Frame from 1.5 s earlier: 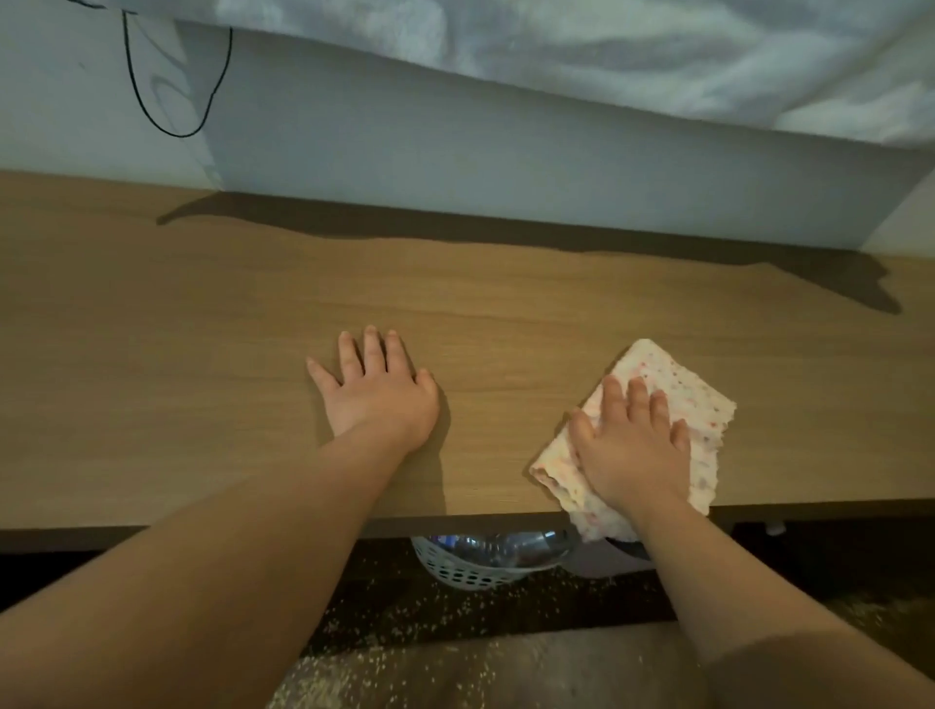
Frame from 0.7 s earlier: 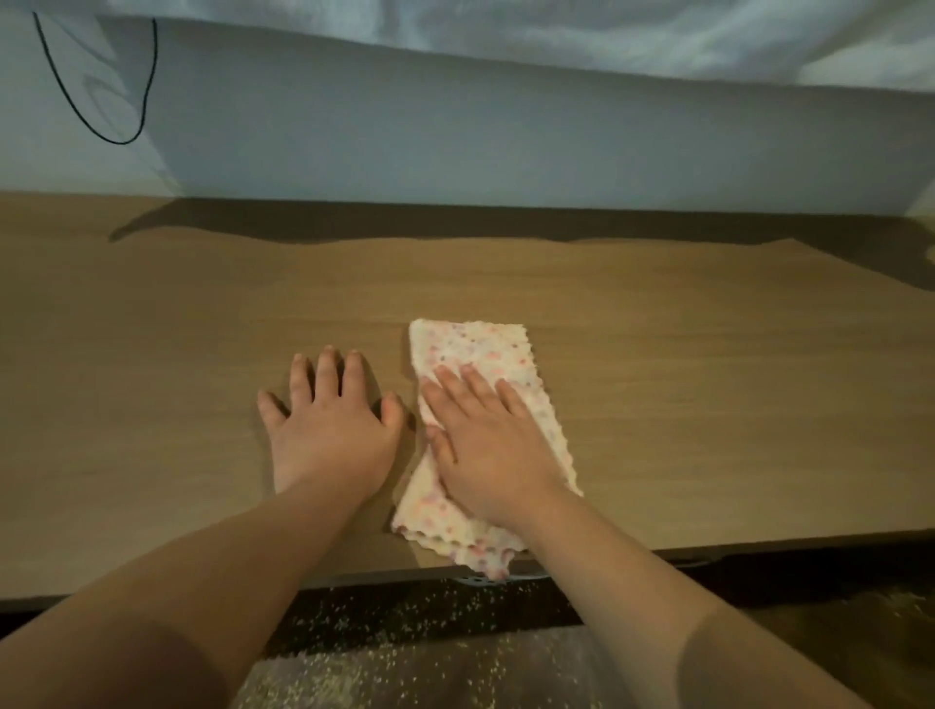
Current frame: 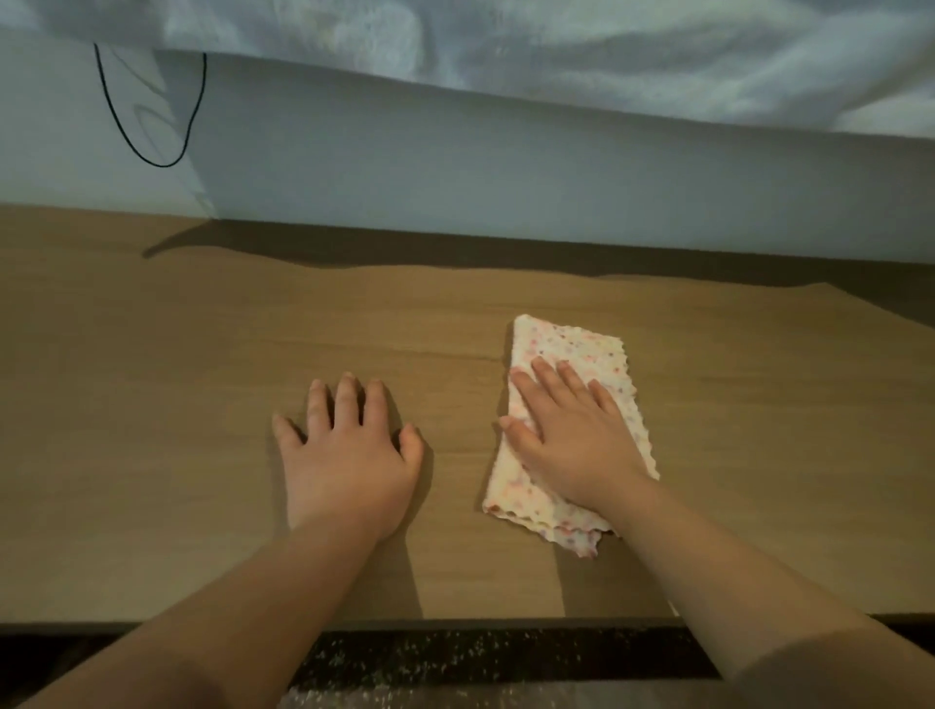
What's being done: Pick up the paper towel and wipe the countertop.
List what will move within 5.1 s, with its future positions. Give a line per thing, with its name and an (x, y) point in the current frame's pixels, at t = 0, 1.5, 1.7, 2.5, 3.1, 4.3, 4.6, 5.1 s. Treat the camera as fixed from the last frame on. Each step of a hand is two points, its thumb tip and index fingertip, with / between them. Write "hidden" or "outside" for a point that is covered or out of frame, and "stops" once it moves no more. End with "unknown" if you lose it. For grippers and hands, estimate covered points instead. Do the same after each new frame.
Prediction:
white cloth with colored dots: (570, 433) (592, 403) (661, 390) (544, 290) (524, 315) (595, 422) (756, 418) (752, 468)
left hand: (407, 415)/(380, 367) (464, 376)/(434, 347) (469, 364)/(428, 333) (472, 359)/(428, 331) (472, 364)/(430, 337) (459, 372)/(431, 357) (499, 387)/(486, 367) (507, 410)/(506, 390)
right hand: (509, 407)/(518, 357) (552, 375)/(545, 336) (615, 355)/(629, 326) (512, 264)/(516, 249) (493, 298)/(491, 268) (547, 405)/(533, 358) (712, 392)/(716, 360) (705, 447)/(693, 396)

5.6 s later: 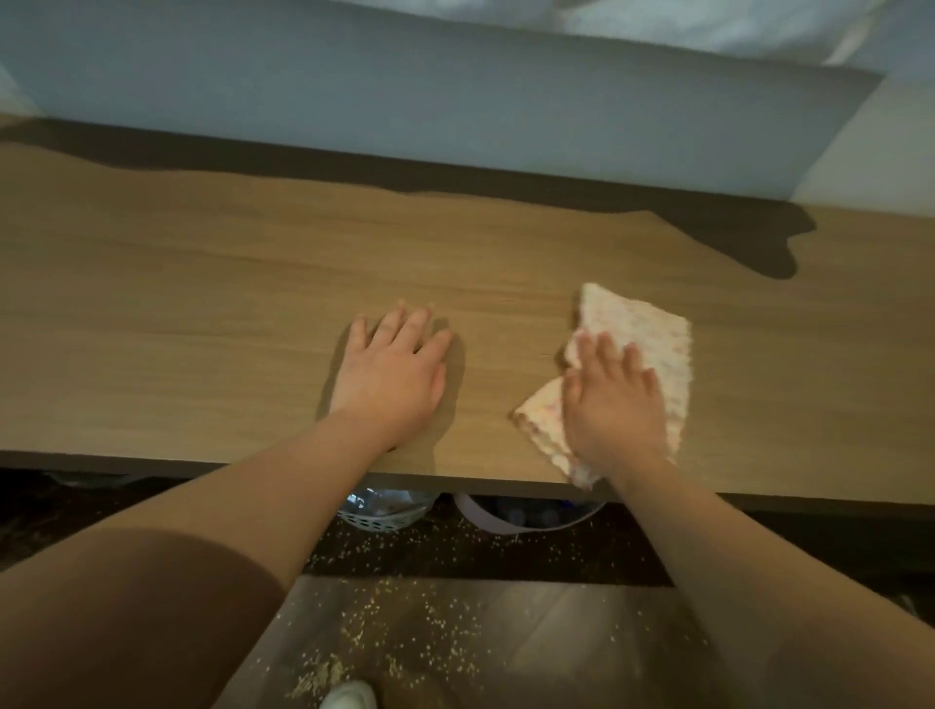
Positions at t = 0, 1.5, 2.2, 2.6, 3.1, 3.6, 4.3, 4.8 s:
white cloth with colored dots: (614, 383) (604, 236) (600, 270) (486, 367) (573, 378) (686, 410) (730, 429) (753, 338)
left hand: (445, 355)/(450, 313) (456, 321)/(426, 277) (455, 324)/(427, 278) (428, 315)/(422, 287) (430, 321)/(424, 287) (463, 342)/(466, 305) (606, 335)/(568, 303) (611, 337)/(569, 298)
right hand: (569, 365)/(585, 324) (570, 244)/(575, 221) (576, 247)/(581, 222) (437, 338)/(436, 296) (533, 342)/(539, 299) (656, 368)/(677, 333) (679, 400)/(680, 348) (715, 301)/(723, 269)

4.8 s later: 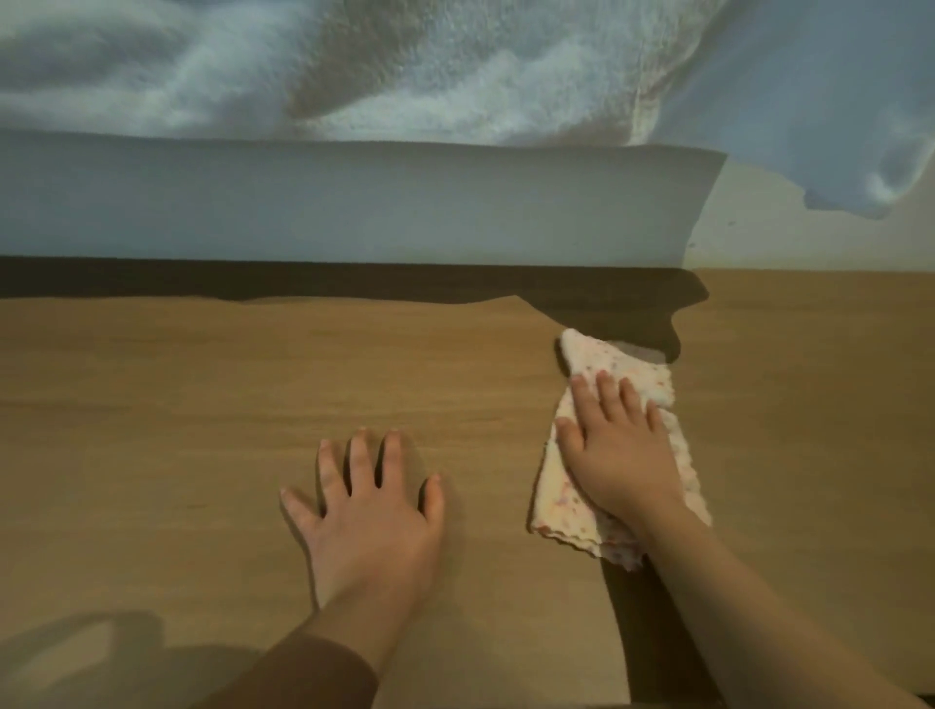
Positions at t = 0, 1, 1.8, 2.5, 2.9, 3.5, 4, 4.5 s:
white cloth with colored dots: (618, 446) (664, 444) (772, 541) (558, 434) (707, 476) (755, 526) (787, 508) (812, 505)
left hand: (431, 467)/(391, 418) (432, 464)/(392, 416) (430, 463)/(393, 419) (415, 465)/(394, 418) (415, 463)/(394, 422) (421, 466)/(394, 428) (456, 474)/(439, 422) (610, 380)/(570, 347)
right hand: (567, 406)/(582, 362) (615, 406)/(622, 366) (713, 486)/(742, 444) (504, 407)/(517, 362) (651, 438)/(661, 395) (694, 480)/(715, 433) (717, 467)/(733, 417) (747, 460)/(778, 413)

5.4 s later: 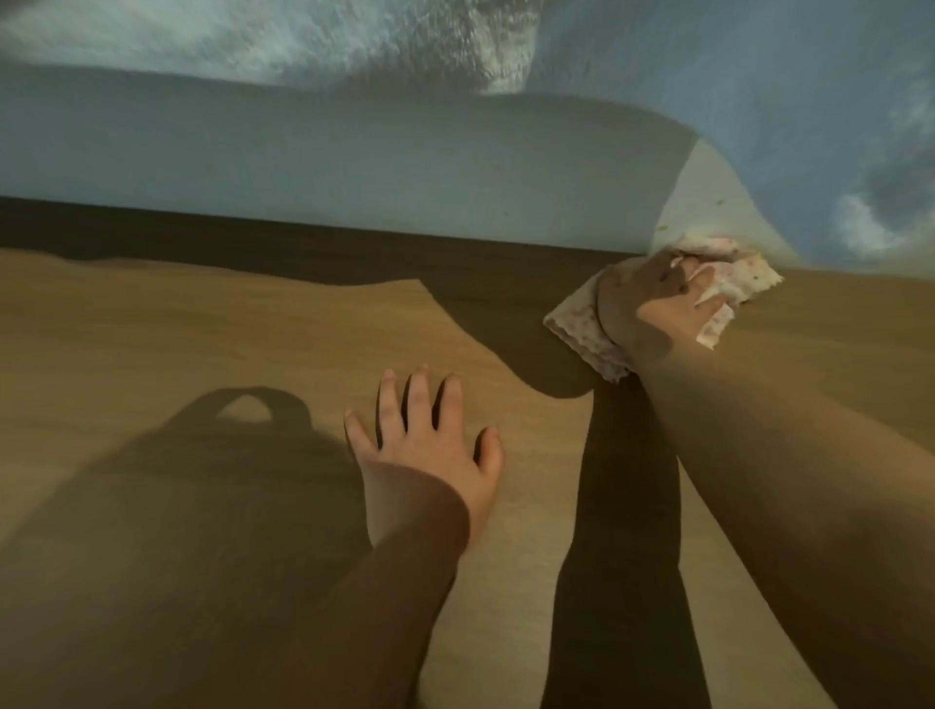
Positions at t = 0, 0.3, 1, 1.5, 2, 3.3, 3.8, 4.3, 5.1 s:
white cloth with colored dots: (660, 303) (648, 404) outside (877, 458) (677, 334) outside outside outside outside
left hand: (491, 418)/(452, 359) (489, 419)/(454, 365) (589, 560)/(538, 489) (632, 552)/(539, 489) (649, 556)/(536, 483) (619, 547)/(534, 485) (620, 562)/(543, 494) (641, 592)/(579, 523) (753, 574)/(661, 537)
right hand: (622, 282)/(675, 262) (587, 376)/(602, 326) outside/(773, 596) (822, 424)/(871, 385) (629, 319)/(613, 286) (875, 495)/(880, 432) outside (929, 631)/(899, 533) outside

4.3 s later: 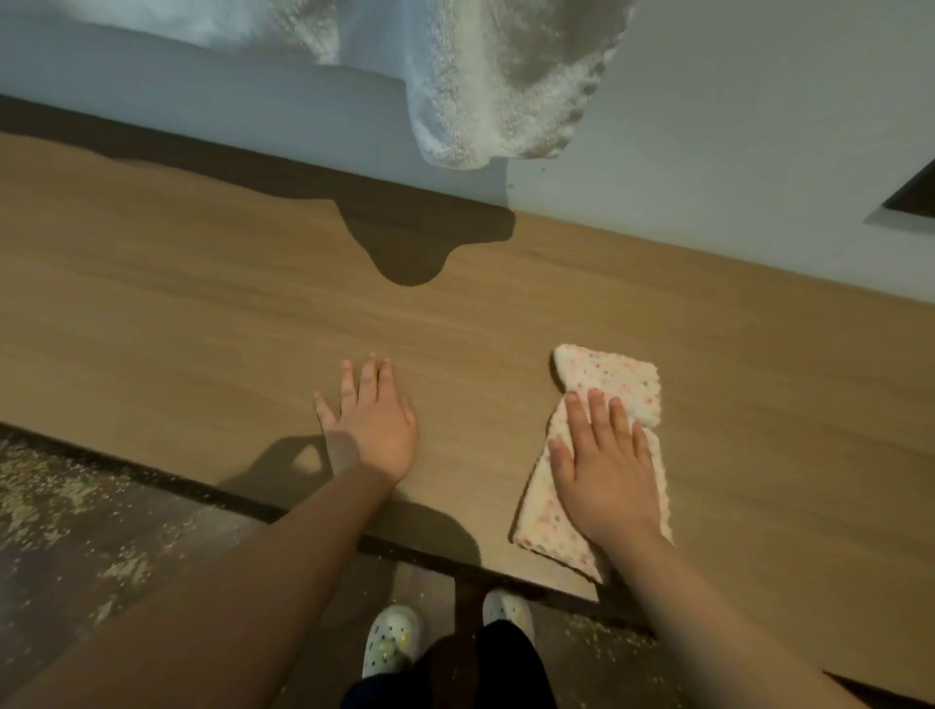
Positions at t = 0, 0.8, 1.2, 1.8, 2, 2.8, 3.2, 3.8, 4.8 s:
white cloth with colored dots: (599, 459) (732, 347) (629, 312) (574, 292) (582, 267) (597, 412) (670, 428) (698, 500) (926, 469)
left hand: (402, 389)/(383, 351) (475, 391)/(433, 367) (474, 393)/(432, 369) (474, 394)/(430, 369) (475, 394)/(429, 368) (472, 395)/(433, 370) (479, 417)/(444, 382) (495, 472)/(470, 424) (718, 495)/(666, 448)
right hand: (562, 429)/(578, 383) (712, 320)/(729, 296) (599, 296)/(586, 265) (558, 278)/(534, 262) (567, 250)/(554, 219) (559, 396)/(555, 348) (640, 401)/(657, 361) (670, 474)/(689, 429) (914, 450)/(903, 407)

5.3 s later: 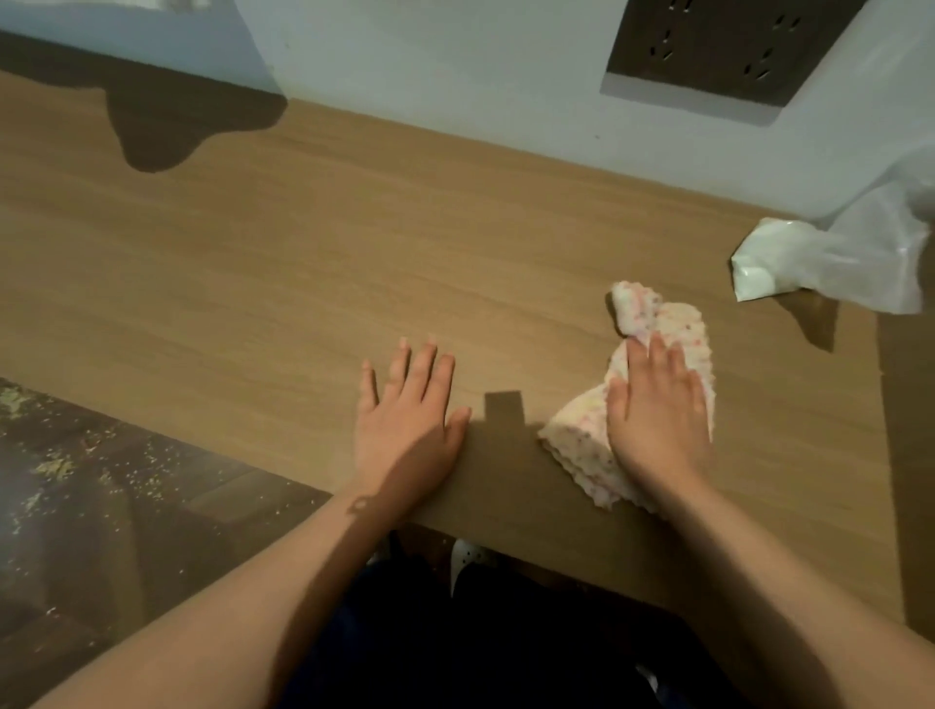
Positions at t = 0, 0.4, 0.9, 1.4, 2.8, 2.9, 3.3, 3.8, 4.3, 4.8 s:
white cloth with colored dots: (643, 401) (722, 432) (727, 474) (577, 484) (562, 239) (593, 223) (556, 281) (550, 393) (490, 451) (389, 442)
left hand: (462, 392)/(446, 333) (468, 404)/(451, 349) (460, 399)/(449, 350) (463, 401)/(450, 354) (422, 331)/(397, 296) (420, 330)/(397, 295) (415, 328)/(400, 295) (407, 340)/(401, 299) (333, 444)/(361, 393) (197, 475)/(240, 410)
right hand: (617, 372)/(635, 330) (705, 402)/(718, 362) (702, 439)/(717, 394) (544, 499)/(537, 439) (545, 219)/(536, 193) (586, 192)/(587, 169) (532, 268)/(523, 245) (521, 383)/(511, 352) (453, 441)/(473, 384) (345, 451)/(383, 389)

